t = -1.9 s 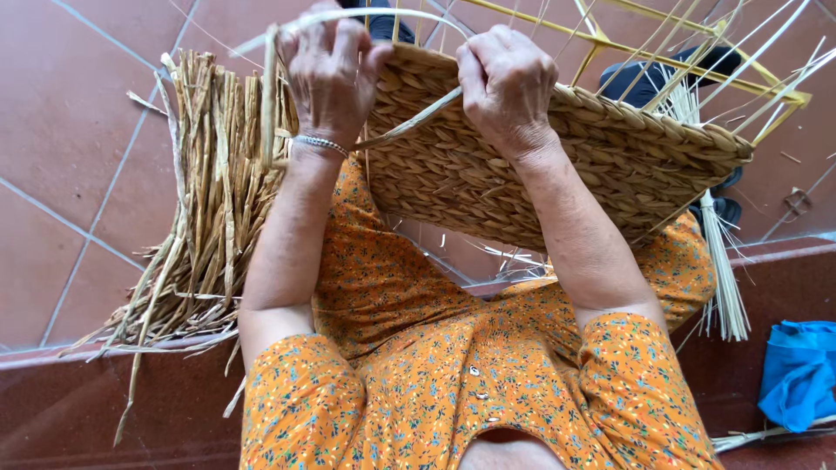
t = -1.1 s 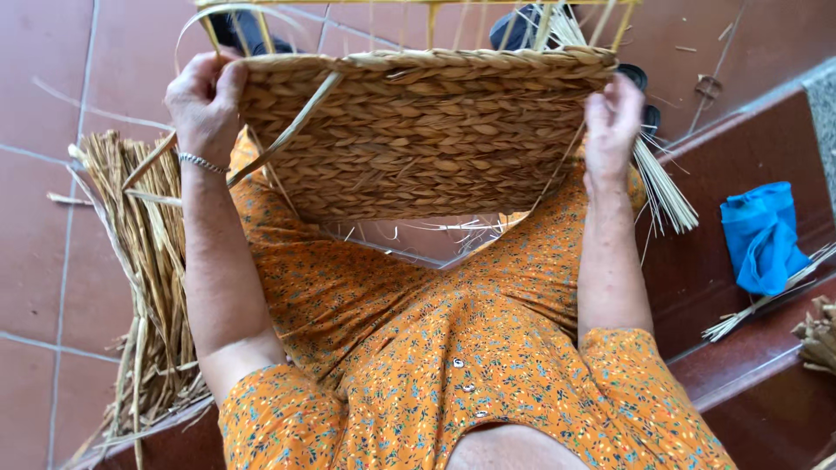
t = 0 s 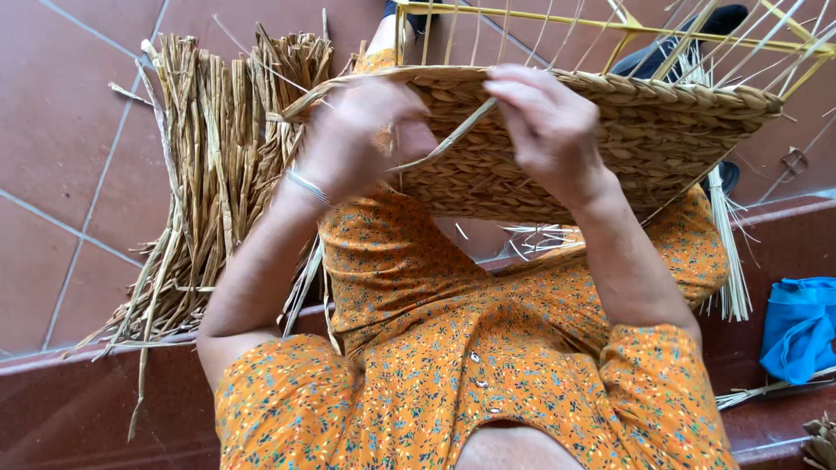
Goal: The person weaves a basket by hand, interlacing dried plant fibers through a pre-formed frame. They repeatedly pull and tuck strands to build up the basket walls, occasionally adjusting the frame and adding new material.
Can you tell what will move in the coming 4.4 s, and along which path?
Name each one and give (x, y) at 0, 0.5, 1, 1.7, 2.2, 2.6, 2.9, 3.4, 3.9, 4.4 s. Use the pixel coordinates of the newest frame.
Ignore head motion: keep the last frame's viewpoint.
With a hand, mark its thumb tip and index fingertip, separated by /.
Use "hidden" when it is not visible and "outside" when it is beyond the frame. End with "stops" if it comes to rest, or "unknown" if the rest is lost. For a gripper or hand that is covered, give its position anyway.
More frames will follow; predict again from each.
woven basket on yellow frame: (575, 137) (563, 138) (565, 130) (565, 96) (601, 47) (511, 5) (595, 44) (653, 68) (655, 79) (669, 71)
dried flat fiber strand: hidden hidden hidden hidden hidden (173, 29) (588, 1) (566, 42) (519, 48) outside
left hand: (409, 141)/(411, 119) (357, 70)/(333, 47) (461, 59)/(462, 61) (356, 53)/(360, 61) (300, 84)/(295, 79) outside outside (539, 10)/(521, 5) (513, 76)/(499, 49) outside
right hand: (508, 101)/(503, 90) (480, 79)/(475, 71) (490, 61)/(485, 54) (501, 27)/(493, 19) outside outside outside (563, 25)/(570, 21) outside (548, 3)/outside

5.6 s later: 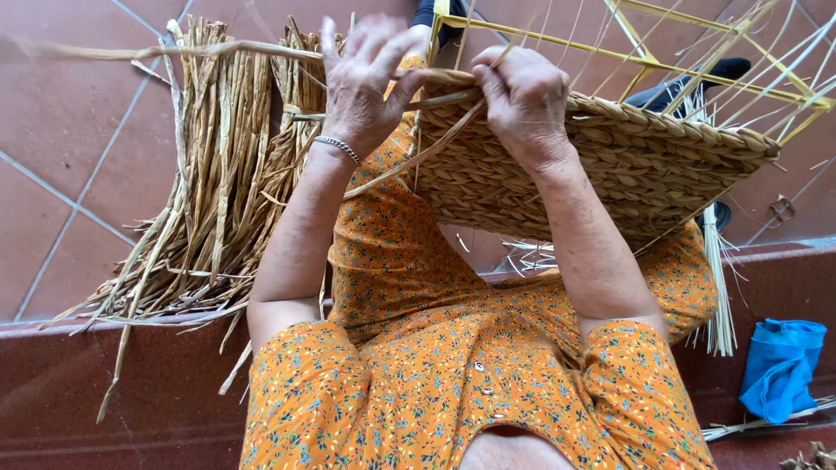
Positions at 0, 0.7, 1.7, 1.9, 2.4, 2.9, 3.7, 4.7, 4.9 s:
woven basket on yellow frame: (581, 157) (577, 148) (580, 148) (580, 151) (576, 148) (575, 143) (570, 155) (562, 199) (531, 194)
left hand: (420, 67)/(408, 37) (401, 74)/(394, 57) (437, 100)/(452, 83) (421, 61)/(414, 24) (402, 86)/(381, 60) (384, 68)/(390, 44) (438, 52)/(456, 25) (343, 69)/(329, 35) (308, 59)/(300, 50)
right hand: (477, 62)/(479, 62) (462, 92)/(462, 67) (460, 65)/(457, 63) (464, 68)/(462, 73) (460, 44)/(468, 32) (442, 55)/(444, 51) (418, 80)/(450, 56) (676, 247)/(670, 242) (694, 291)/(685, 287)

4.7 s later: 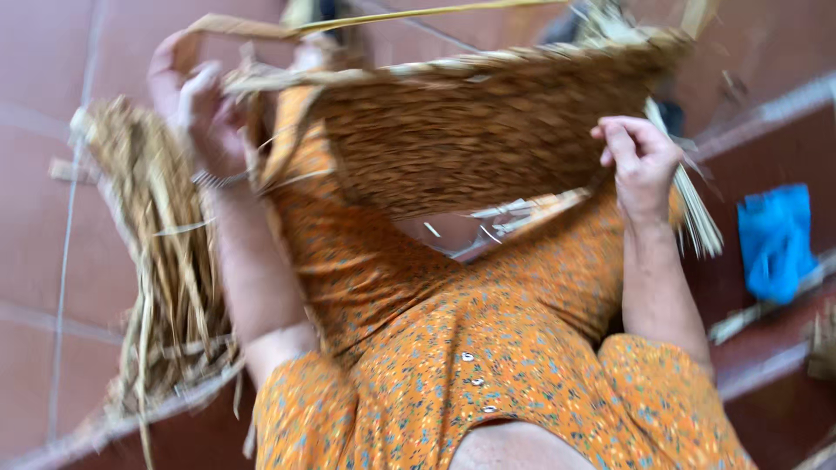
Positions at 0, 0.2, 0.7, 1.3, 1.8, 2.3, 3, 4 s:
woven basket on yellow frame: (483, 117) (460, 128) (454, 126) (456, 140) (569, 149) stops
tied bundle of thin white sticks: (660, 137) (660, 137) (660, 137) (660, 167) (734, 121) (702, 126) (801, 196) (801, 196)
thin pale stick: hidden hidden hidden hidden hidden hidden (509, 153) (433, 171)
left hand: (206, 63)/(179, 34) (169, 67)/(161, 62) (86, 83)/(162, 78) (206, 112)/(205, 106) (514, 101)/(519, 81) (550, 60)/(563, 24) (367, 73)/(385, 79) (374, 154)/(368, 154)
right hand: (608, 122)/(601, 119) (648, 162)/(639, 162) (799, 292)/(797, 286) (693, 151)/(705, 148) (748, 158)/(758, 153) (727, 171)/(743, 165) (697, 202)/(688, 193) (486, 188)/(478, 181)

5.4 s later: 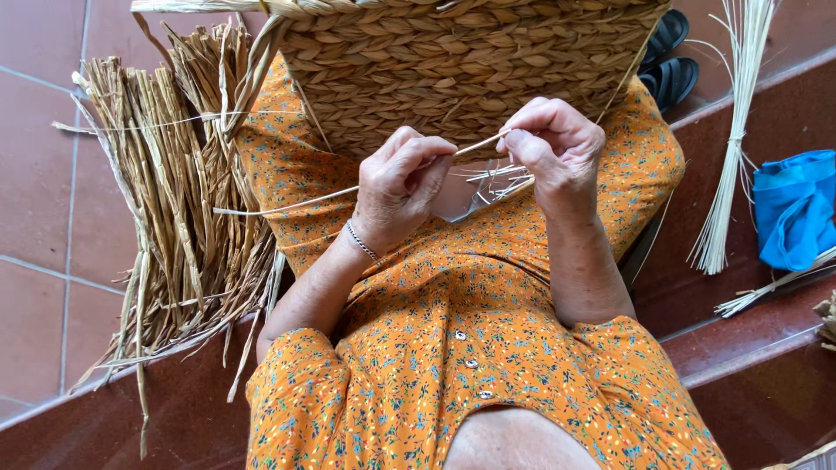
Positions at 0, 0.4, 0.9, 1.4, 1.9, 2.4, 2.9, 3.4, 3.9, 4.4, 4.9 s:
thin pale stick: (366, 185) (369, 185) (367, 180) (368, 169) (325, 276) (436, 358) (500, 263) (450, 231) (495, 214) (531, 201) (493, 243)
fine pale sliver of stick: hidden hidden hidden hidden hidden hidden (599, 181) (539, 129) (577, 133) (588, 74) (590, 70)
left hand: (447, 158)/(449, 146) (489, 155)/(493, 136) (486, 152)/(485, 140) (460, 146)/(450, 107) (455, 418)/(450, 406) (516, 394)/(435, 327) (395, 248)/(390, 235) (445, 206)/(427, 220) (473, 183)/(448, 186) (433, 175)/(420, 176) (455, 136)/(428, 144)
right hand: (514, 131)/(511, 129) (504, 149)/(499, 146) (499, 138)/(492, 144) (501, 106)/(496, 110) (588, 444)/(568, 419) (650, 333)/(613, 333) (696, 98)/(684, 101) (649, 49)/(638, 68) (507, 169)/(490, 164) (554, 85)/(540, 94) (576, 61)/(561, 69)

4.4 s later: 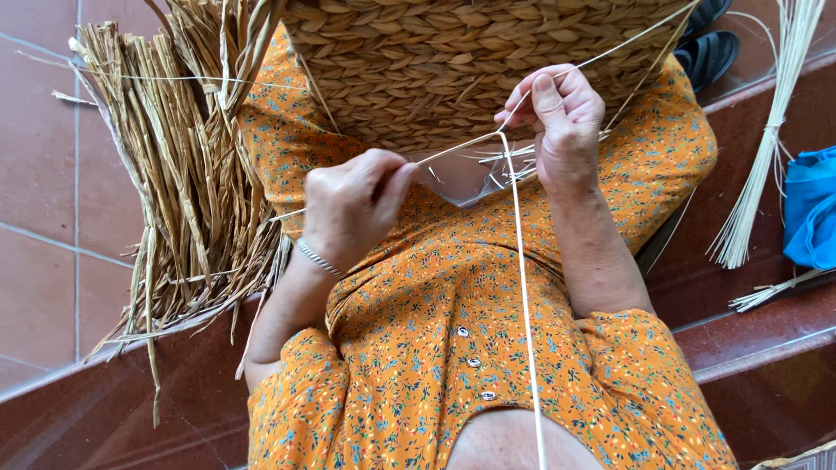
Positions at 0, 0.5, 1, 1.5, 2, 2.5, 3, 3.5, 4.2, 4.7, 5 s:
woven basket on yellow frame: (479, 50) (479, 50) (479, 50) (479, 50) (479, 50) (479, 50) (479, 50) outside outside outside outside
thin pale stick: (515, 196) (481, 233) (518, 253) (501, 276) (460, 266) (504, 316) (427, 147) (377, 69) (380, 26) (363, 47) (363, 16)
fine pale sliver of stick: (581, 63) (587, 56) (580, 84) (572, 102) (615, 99) (728, 246) outside hidden hidden hidden hidden
left hand: (414, 168)/(401, 169) (444, 124)/(416, 130) (460, 131)/(451, 132) (476, 147)/(494, 135) (430, 116)/(429, 119) (425, 180)/(459, 130) (377, 96)/(395, 92) (320, 11)/(330, 4) outside outside outside
right hand: (545, 73)/(532, 82) (573, 46)/(557, 53) (525, 99)/(521, 95) (533, 95)/(532, 88) (577, 84)/(577, 76) (737, 221)/(757, 203) (827, 50)/(835, 31) outside outside unknown

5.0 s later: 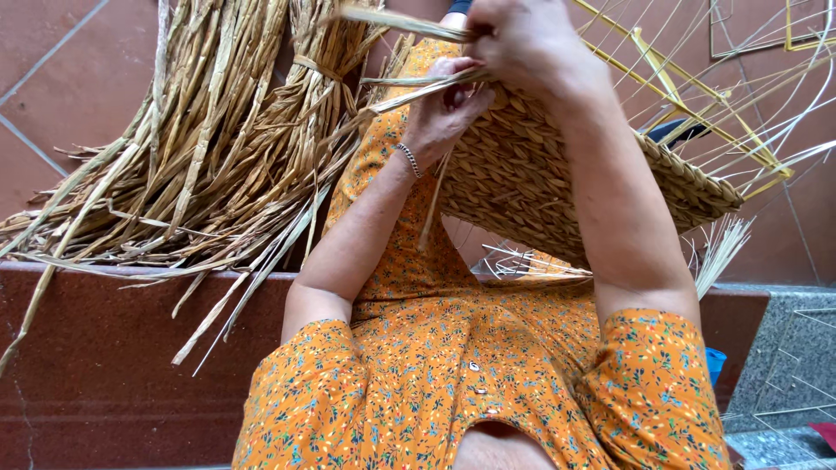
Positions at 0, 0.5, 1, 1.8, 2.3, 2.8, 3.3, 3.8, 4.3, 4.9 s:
woven basket on yellow frame: (577, 154) (589, 158) (593, 163) (590, 177) (587, 178) (584, 178) (583, 180) (584, 179) (587, 191) (597, 194)
thin pale stick: (441, 170) (454, 154) (451, 162) (450, 157) (447, 162) (446, 164) (446, 163) (448, 166) (455, 177) (456, 179)
left hand: (486, 89)/(480, 63) (499, 39)/(497, 36) (504, 39)/(502, 32) (503, 48)/(516, 48) (498, 37)/(518, 46) (488, 47)/(489, 49) (479, 43)/(481, 45) (469, 35)/(475, 38) (510, 85)/(521, 76) (528, 69)/(515, 64)
right hand: (480, 38)/(473, 30) (525, 45)/(521, 38) (474, 60)/(488, 53) (537, 64)/(524, 52) (533, 62)/(522, 60) (505, 77)/(496, 75) (536, 92)/(533, 87) (571, 173)/(597, 180) (616, 220)/(630, 215) (530, 100)/(528, 96)

